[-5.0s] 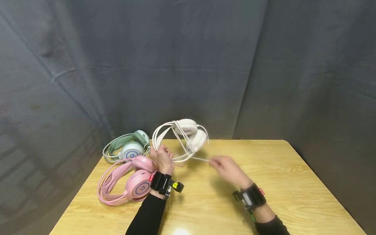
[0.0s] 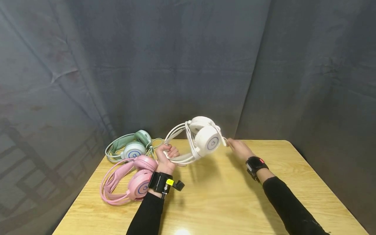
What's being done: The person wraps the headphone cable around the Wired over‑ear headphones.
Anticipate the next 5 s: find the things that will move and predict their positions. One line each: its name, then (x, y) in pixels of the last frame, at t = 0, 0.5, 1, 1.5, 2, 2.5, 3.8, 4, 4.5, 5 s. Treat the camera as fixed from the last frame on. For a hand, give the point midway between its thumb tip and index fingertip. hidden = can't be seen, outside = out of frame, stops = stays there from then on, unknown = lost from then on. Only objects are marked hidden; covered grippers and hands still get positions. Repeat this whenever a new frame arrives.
white wired over-ear headphones: (195, 138) (189, 134) (192, 132) (193, 137) (193, 139) (191, 140) (196, 142) stops
left hand: (169, 150) (165, 150) (167, 149) (167, 151) (168, 151) (171, 152) (181, 155) (181, 155) (180, 155) (190, 147)
right hand: (230, 144) (214, 161) (206, 167) (203, 172) (202, 169) (206, 159) (207, 156) (206, 157) (202, 162) (205, 159)

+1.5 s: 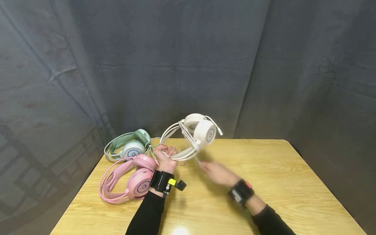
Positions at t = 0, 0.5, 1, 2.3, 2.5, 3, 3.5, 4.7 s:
white wired over-ear headphones: (192, 136) (192, 138) (190, 139) (195, 141) (195, 143) (192, 145) (194, 142) (227, 132)
left hand: (166, 150) (167, 150) (170, 151) (180, 154) (180, 154) (179, 154) (189, 146) (235, 144)
right hand: (202, 171) (201, 168) (205, 158) (206, 154) (205, 156) (201, 161) (203, 158) (245, 144)

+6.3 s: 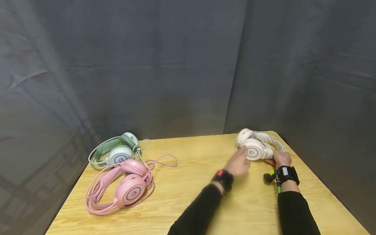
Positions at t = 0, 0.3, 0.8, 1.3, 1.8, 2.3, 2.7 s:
left hand: (252, 156) (252, 157) (251, 156) (232, 161) (198, 176) (165, 168) (139, 169)
right hand: (282, 155) (284, 154) (284, 152) (271, 140) (250, 141) (239, 145) (237, 148)

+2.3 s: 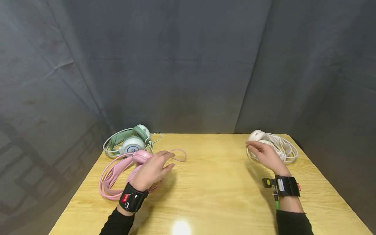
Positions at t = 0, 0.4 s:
left hand: (175, 162) (150, 161)

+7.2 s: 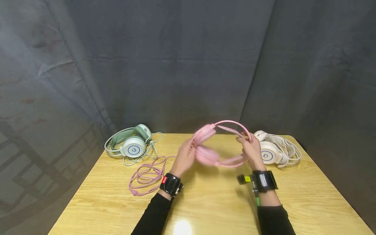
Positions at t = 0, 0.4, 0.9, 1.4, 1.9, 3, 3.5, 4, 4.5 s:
pink wired over-ear headphones: (220, 144) (219, 144) (224, 144) (227, 142) (224, 143) (211, 135) (218, 135) (227, 129) hidden
left hand: (198, 147) (196, 146) (195, 145) (181, 146) (179, 135) (209, 155) (214, 157) (208, 157) unknown
right hand: (242, 137) (244, 138) (253, 140) (259, 139) (252, 139) (236, 136) (248, 138) unknown

